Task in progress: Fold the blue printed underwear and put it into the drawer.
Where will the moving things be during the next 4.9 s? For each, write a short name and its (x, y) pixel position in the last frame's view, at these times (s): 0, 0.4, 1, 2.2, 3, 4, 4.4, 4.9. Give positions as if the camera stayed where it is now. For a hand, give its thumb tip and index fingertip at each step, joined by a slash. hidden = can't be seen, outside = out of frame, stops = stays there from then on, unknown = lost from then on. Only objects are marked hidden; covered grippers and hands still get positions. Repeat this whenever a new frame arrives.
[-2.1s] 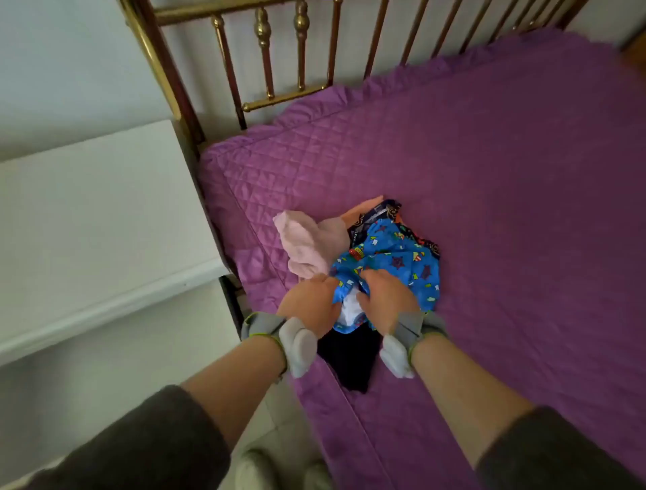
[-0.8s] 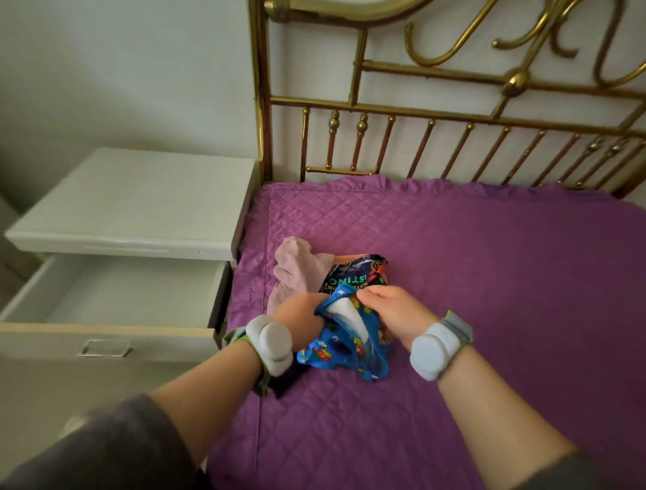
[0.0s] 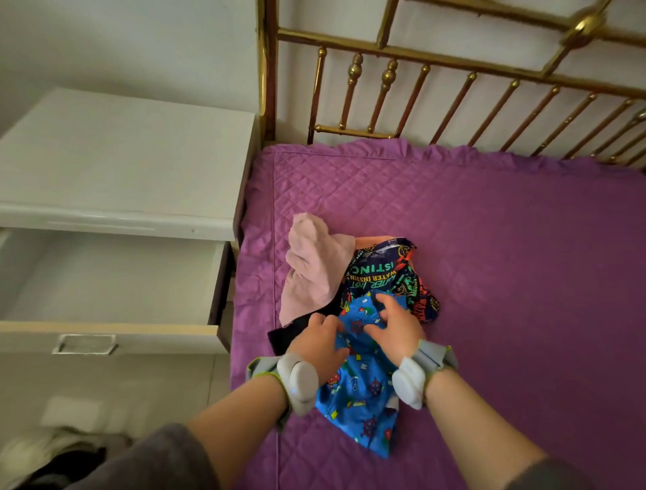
blue printed underwear: (361, 376) (360, 399) (403, 378) (413, 277) (411, 317) (414, 326) (405, 303) (401, 317)
left hand: (349, 346)/(343, 326) (359, 339)/(366, 319) (378, 310)/(340, 298) (369, 207)/(351, 205) (398, 243)/(376, 247) (403, 291)/(400, 253) (406, 270)/(406, 245) (403, 256)/(406, 240)
right hand: (364, 325)/(374, 296) (373, 347)/(365, 328) (452, 351)/(471, 345) (503, 268)/(498, 245) (455, 259)/(459, 266) (444, 273)/(446, 257) (445, 274)/(462, 259) (443, 268)/(454, 254)

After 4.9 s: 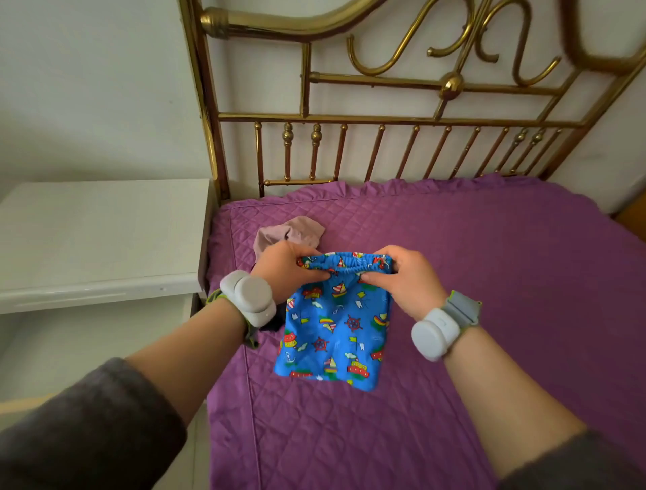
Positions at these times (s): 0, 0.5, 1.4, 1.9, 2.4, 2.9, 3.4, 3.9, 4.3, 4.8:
blue printed underwear: (335, 321) (333, 363) (335, 384) (332, 390) (320, 401) (306, 404) (309, 408) (306, 407) (317, 408) (313, 410)
left hand: (328, 273)/(329, 262) (312, 390)/(319, 369) (307, 363)/(302, 366) (315, 390)/(278, 369) (302, 398)/(293, 384) (277, 387)/(274, 365) (277, 386)/(279, 366) (273, 400)/(267, 383) (283, 410)/(284, 394) (276, 410)/(276, 396)
right hand: (360, 278)/(365, 265) (355, 403)/(360, 383) (365, 388)/(370, 375) (372, 388)/(375, 372) (306, 363)/(291, 333) (296, 361)/(295, 352) (296, 386)/(277, 347) (294, 349)/(285, 348) (322, 365)/(301, 362) (305, 359)/(287, 358)

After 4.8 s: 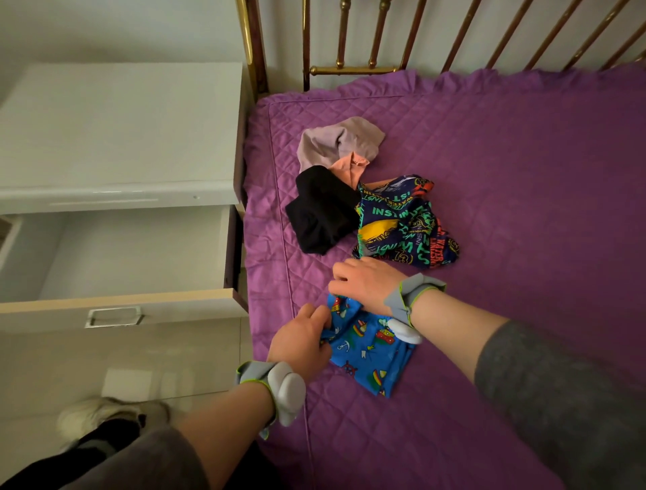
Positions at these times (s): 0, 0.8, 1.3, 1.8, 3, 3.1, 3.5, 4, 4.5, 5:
blue printed underwear: (366, 346) (371, 346) (377, 346) (392, 350) (389, 337) (379, 319) (318, 258) (216, 232) (169, 248) (182, 250)
left hand: (324, 340)/(324, 325) (343, 340)/(327, 318) (357, 343)/(339, 322) (365, 355)/(376, 338) (375, 346)/(366, 332) (366, 323)/(362, 309) (313, 242)/(318, 242) (217, 219)/(234, 218) (168, 229)/(181, 239) (185, 248)/(195, 247)
right hand: (359, 290)/(337, 286) (360, 302)/(349, 296) (383, 318)/(366, 295) (413, 325)/(396, 317) (404, 359)/(401, 331) (387, 345)/(392, 316) (309, 285)/(323, 263) (211, 270)/(211, 254) (182, 246)/(197, 237) (189, 233)/(193, 224)

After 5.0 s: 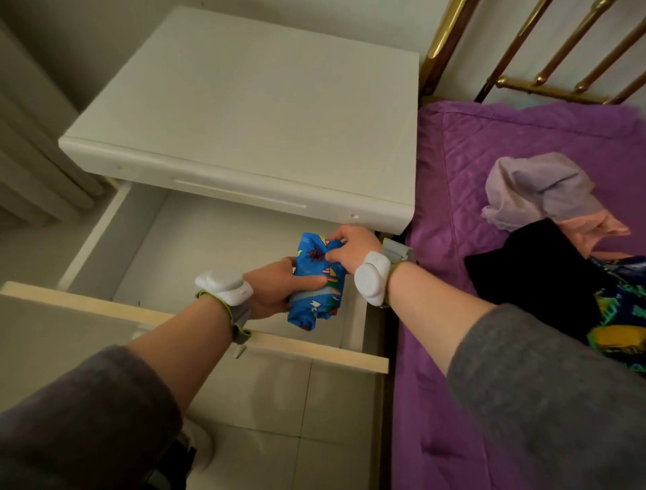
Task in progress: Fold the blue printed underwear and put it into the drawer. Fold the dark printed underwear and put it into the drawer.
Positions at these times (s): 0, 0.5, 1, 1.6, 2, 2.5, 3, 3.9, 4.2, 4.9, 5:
blue printed underwear: (317, 280) (322, 309) (326, 313) (326, 311) (347, 315) stops
dark underwear with colorful lettering: (621, 313) (621, 313) (621, 313) (621, 313) (621, 313) (602, 300) outside outside outside outside outside
left hand: (326, 280)/(329, 277) (319, 325)/(316, 314) (323, 330)/(308, 326) (329, 324)/(300, 304) (358, 255)/(346, 240) (605, 348)/(592, 332) outside outside outside outside outside

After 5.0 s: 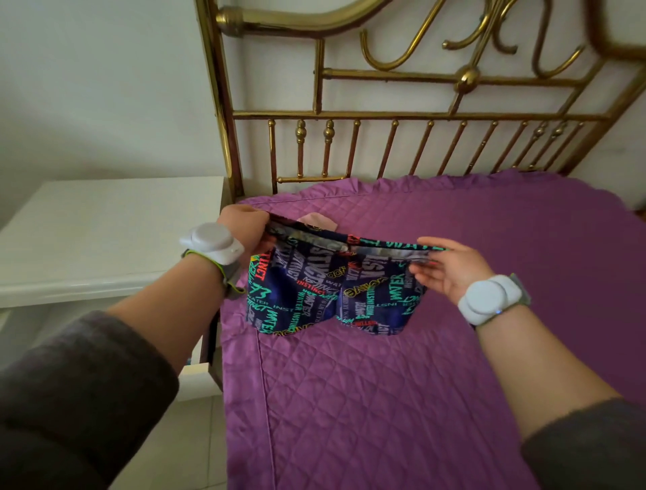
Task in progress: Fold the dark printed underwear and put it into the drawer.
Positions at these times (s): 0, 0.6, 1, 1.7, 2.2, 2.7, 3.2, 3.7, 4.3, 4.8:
dark underwear with colorful lettering: (333, 281) (353, 257) (355, 292) (345, 355) (347, 350) (349, 332) (327, 338) (346, 325) (342, 359) (340, 387)
left hand: (261, 224)/(269, 223) (276, 226)/(287, 210) (282, 294)/(301, 299) (324, 356)/(328, 349) (336, 328)/(327, 313) (350, 314)/(346, 291) (345, 291)/(328, 285) (318, 283)/(319, 272) (313, 377)/(312, 361) (312, 371)/(303, 361)
right hand: (427, 256)/(417, 240) (445, 229)/(437, 213) (447, 315)/(427, 300) (366, 362)/(356, 335) (337, 354)/(341, 324) (354, 325)/(362, 303) (351, 349)/(351, 304) (371, 292)/(372, 278) (372, 399)/(368, 376) (368, 386)/(371, 365)

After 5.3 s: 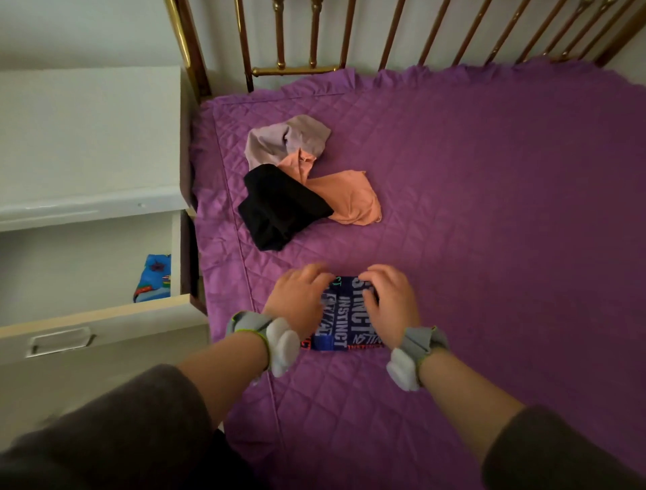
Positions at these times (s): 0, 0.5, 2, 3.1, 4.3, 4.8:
dark underwear with colorful lettering: (345, 314) (336, 312) (335, 291) (319, 307) (323, 315) (325, 329)
left hand: (323, 299)/(331, 269) (329, 330)/(322, 289) (310, 287)/(307, 272) (294, 301)/(293, 300) (296, 287)/(287, 296) (306, 294)/(287, 305)
right hand: (368, 290)/(362, 275) (341, 321)/(345, 280) (331, 270)/(329, 266) (335, 304)/(335, 293) (326, 291)/(348, 304) (322, 326)/(336, 310)

